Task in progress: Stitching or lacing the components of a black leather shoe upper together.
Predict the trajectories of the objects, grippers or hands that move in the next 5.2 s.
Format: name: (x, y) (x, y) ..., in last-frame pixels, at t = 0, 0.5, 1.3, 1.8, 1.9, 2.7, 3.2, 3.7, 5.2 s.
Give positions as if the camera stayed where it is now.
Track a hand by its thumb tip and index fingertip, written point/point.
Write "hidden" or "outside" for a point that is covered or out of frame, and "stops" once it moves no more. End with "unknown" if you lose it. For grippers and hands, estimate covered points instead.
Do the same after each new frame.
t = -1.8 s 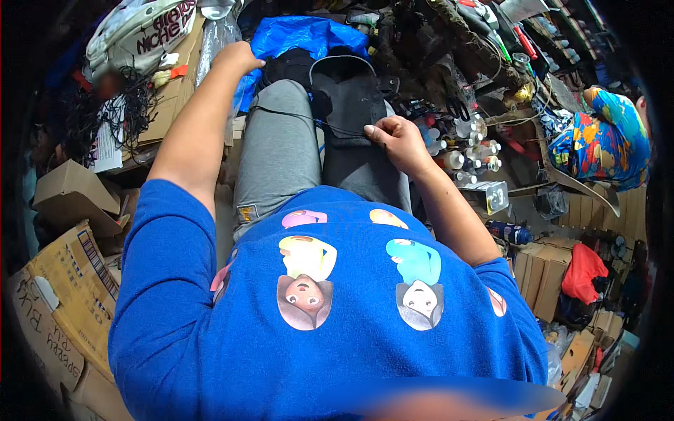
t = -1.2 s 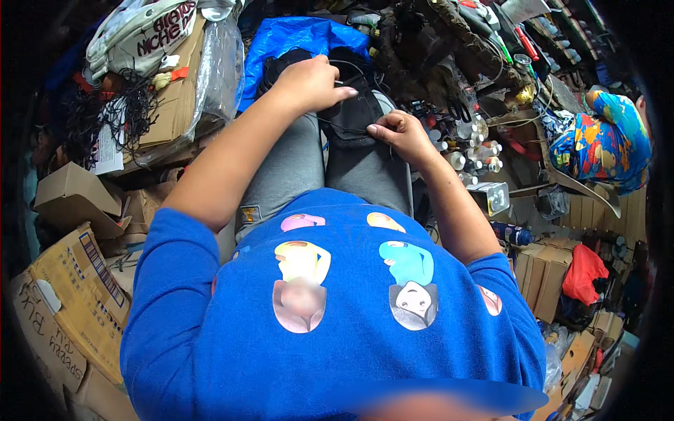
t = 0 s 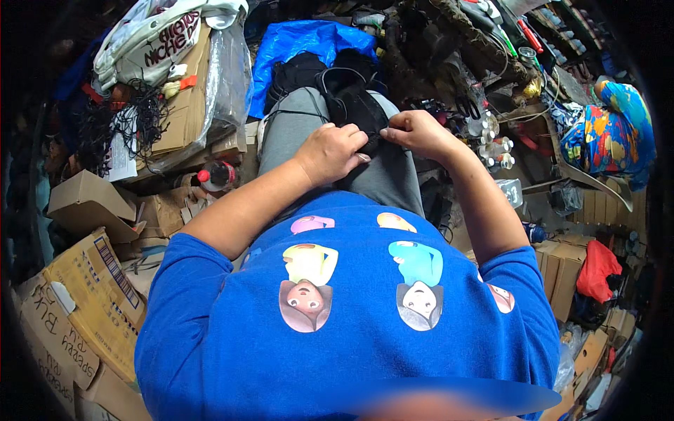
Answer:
black leather shoe upper: (354, 112) (363, 114) (360, 124) (356, 125) (357, 124) (352, 114) (354, 116) (354, 114) (356, 107)
black stitching thread: (297, 113) (390, 136) (373, 141) (340, 128) (334, 125) (278, 107) (281, 108) (283, 107) (381, 134)
metal sewing needle: hidden (421, 132) (387, 133) (381, 129) (381, 130) (368, 128) (376, 133) (376, 133) (401, 131)
left hand: (363, 161)/(362, 145) (363, 134)/(362, 128) (372, 123)/(380, 120) (368, 125)/(379, 122) (364, 129)/(377, 125) (323, 123)/(343, 109) (341, 134)/(350, 126) (344, 132)/(354, 127) (355, 132)/(358, 126)
right hand: (384, 135)/(401, 140) (431, 143)/(434, 143) (398, 136)/(392, 130) (396, 135)/(386, 127) (398, 138)/(387, 130) (395, 147)/(380, 133) (409, 145)/(385, 131) (397, 137)/(383, 131) (395, 138)/(397, 135)

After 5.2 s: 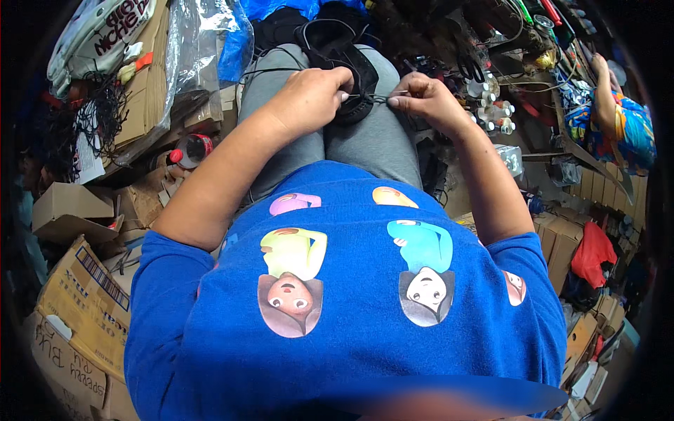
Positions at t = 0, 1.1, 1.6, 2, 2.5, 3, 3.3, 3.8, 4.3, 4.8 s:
black leather shoe upper: (343, 67) (342, 74) (342, 74) (342, 74) (344, 82) (343, 85) (342, 89) (341, 84) (339, 76) (339, 76)
black stitching thread: (374, 98) (318, 92) (305, 91) (317, 78) hidden hidden hidden hidden (342, 96) (343, 88)
metal sewing needle: (398, 95) hidden (410, 107) (395, 98) (376, 87) (377, 98) (361, 94) (356, 96) hidden hidden
left hand: (343, 96)/(346, 89) (217, 96)/(222, 92) (225, 114)/(223, 104) unknown
right hand: (391, 103)/(393, 99) (451, 99)/(449, 96) (422, 112)/(413, 105) (527, 174)/(529, 172) (393, 91)/(384, 78) (383, 107)/(377, 95) (387, 107)/(375, 98) (378, 104)/(369, 95) (529, 108)/(513, 89) (464, 158)/(476, 168)

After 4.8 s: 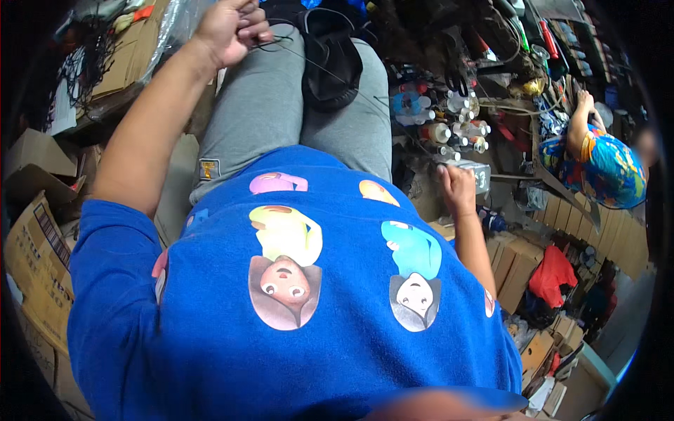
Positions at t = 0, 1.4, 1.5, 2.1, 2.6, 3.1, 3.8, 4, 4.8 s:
black stitching thread: (332, 76) (367, 97) (366, 95) (370, 99) (376, 99) (377, 99) (306, 57) (304, 54) (364, 104)
metal sewing needle: hidden hidden hidden hidden (358, 83) (357, 82) (347, 87) stops
metal sewing needle: hidden hidden hidden hidden hidden hidden hidden (290, 66) (339, 82)
left hand: outside/(244, 5) (349, 71)/(358, 70) (347, 71)/(359, 71) (345, 69)/(359, 71) (338, 80)/(354, 76) (337, 80)/(353, 76) (261, 75)/(284, 68) (265, 66)/(278, 58) (316, 82)/(330, 77)
right hand: (436, 165)/(446, 177) (385, 99)/(373, 82) (384, 97)/(371, 80) (377, 92)/(368, 80) (374, 91)/(362, 82) (368, 88)/(361, 81) (378, 107)/(361, 88) (372, 113)/(353, 92) (374, 95)/(357, 87)

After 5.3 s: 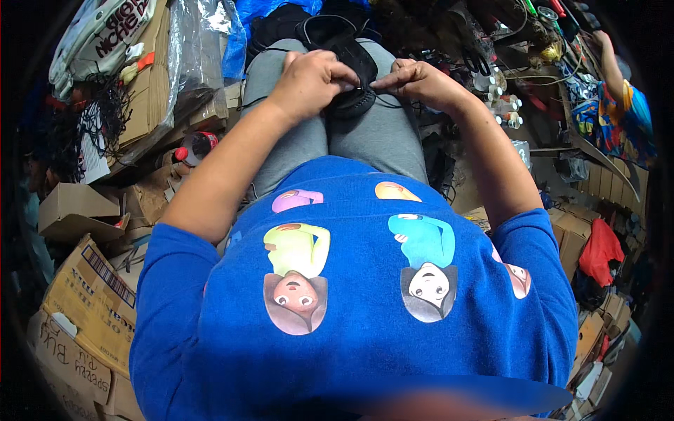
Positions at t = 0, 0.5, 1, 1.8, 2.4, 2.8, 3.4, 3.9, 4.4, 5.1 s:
black leather shoe upper: (345, 67) (344, 64) (345, 66) (345, 66) (325, 66) (343, 63) (343, 69) (340, 67) (340, 67) (345, 75)
black stitching thread: (385, 104) (370, 90) (382, 90) (389, 91) (358, 82) (376, 86) (313, 98) (377, 88) (322, 77) (387, 92)
metal sewing needle: (370, 88) (372, 87) hidden hidden hidden hidden hidden (427, 106) (404, 96) (375, 85)
left hand: (347, 85)/(355, 81) (344, 94)/(342, 87) (340, 88)/(341, 83) (347, 90)/(352, 86) (272, 96)/(284, 91) (337, 93)/(345, 89) (247, 115)/(257, 104) (289, 119)/(283, 116) (73, 103)/(68, 93) (359, 84)/(365, 78)
right hand: (391, 95)/(374, 87) (380, 95)/(371, 84) (390, 79)/(395, 81) (394, 70)/(396, 65) (455, 93)/(449, 84) (432, 40)/(423, 32) (365, 93)/(369, 82) (450, 100)/(438, 97) (515, 166)/(517, 165) (389, 86)/(383, 81)

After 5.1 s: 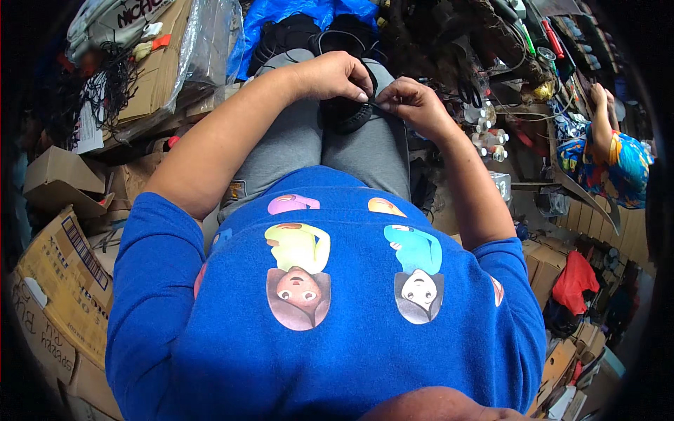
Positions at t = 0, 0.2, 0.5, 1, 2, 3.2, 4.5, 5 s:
black leather shoe upper: (348, 91) (348, 91) (348, 94) (346, 93) (345, 83) (289, 63) (344, 68) (335, 72)
black stitching thread: (383, 113) hidden hidden hidden (339, 83) (299, 101) (334, 97) (374, 114)
left hand: (359, 101)/(365, 97) (356, 103)/(369, 100) (351, 107)/(370, 104) (358, 99)/(368, 81) (285, 36)/(293, 53) (247, 48)/(230, 41) (324, 63)/(319, 50) (339, 126)/(329, 112)
right hand: (386, 107)/(381, 101) (384, 118)/(379, 108) (393, 115)/(381, 111) (377, 112)/(373, 103) (442, 96)/(432, 113) (321, 103)/(333, 95) (358, 98)/(375, 106) (368, 87)/(381, 86)

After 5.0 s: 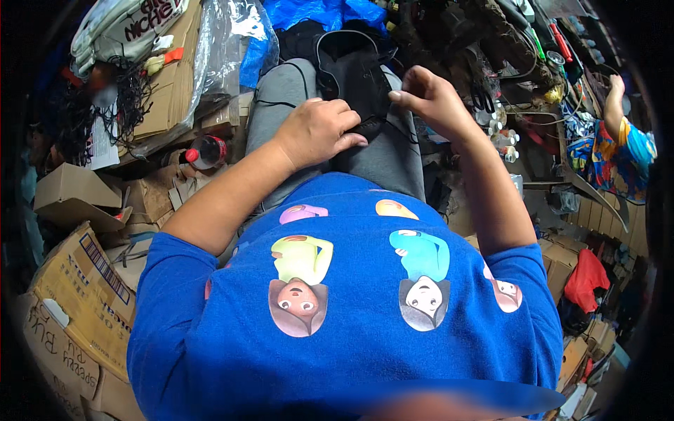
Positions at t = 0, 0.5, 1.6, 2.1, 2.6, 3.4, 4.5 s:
black stitching thread: (394, 126) (381, 120) (392, 130) (393, 130) (394, 126) (315, 88) (394, 131)
metal sewing needle: hidden hidden hidden (387, 103) (384, 110) (367, 110) (373, 112)
left hand: (361, 140)/(351, 126) (384, 105)/(380, 92) (374, 101)/(380, 98) (372, 100)/(381, 98) (363, 110)/(381, 104) (257, 67)/(262, 59) (342, 113)/(358, 107)
right hand: (388, 100)/(399, 98) (395, 129)/(411, 133) (416, 118)/(404, 106) (409, 109)/(393, 102) (406, 115)/(394, 110) (396, 131)/(379, 117) (397, 117)/(381, 110)

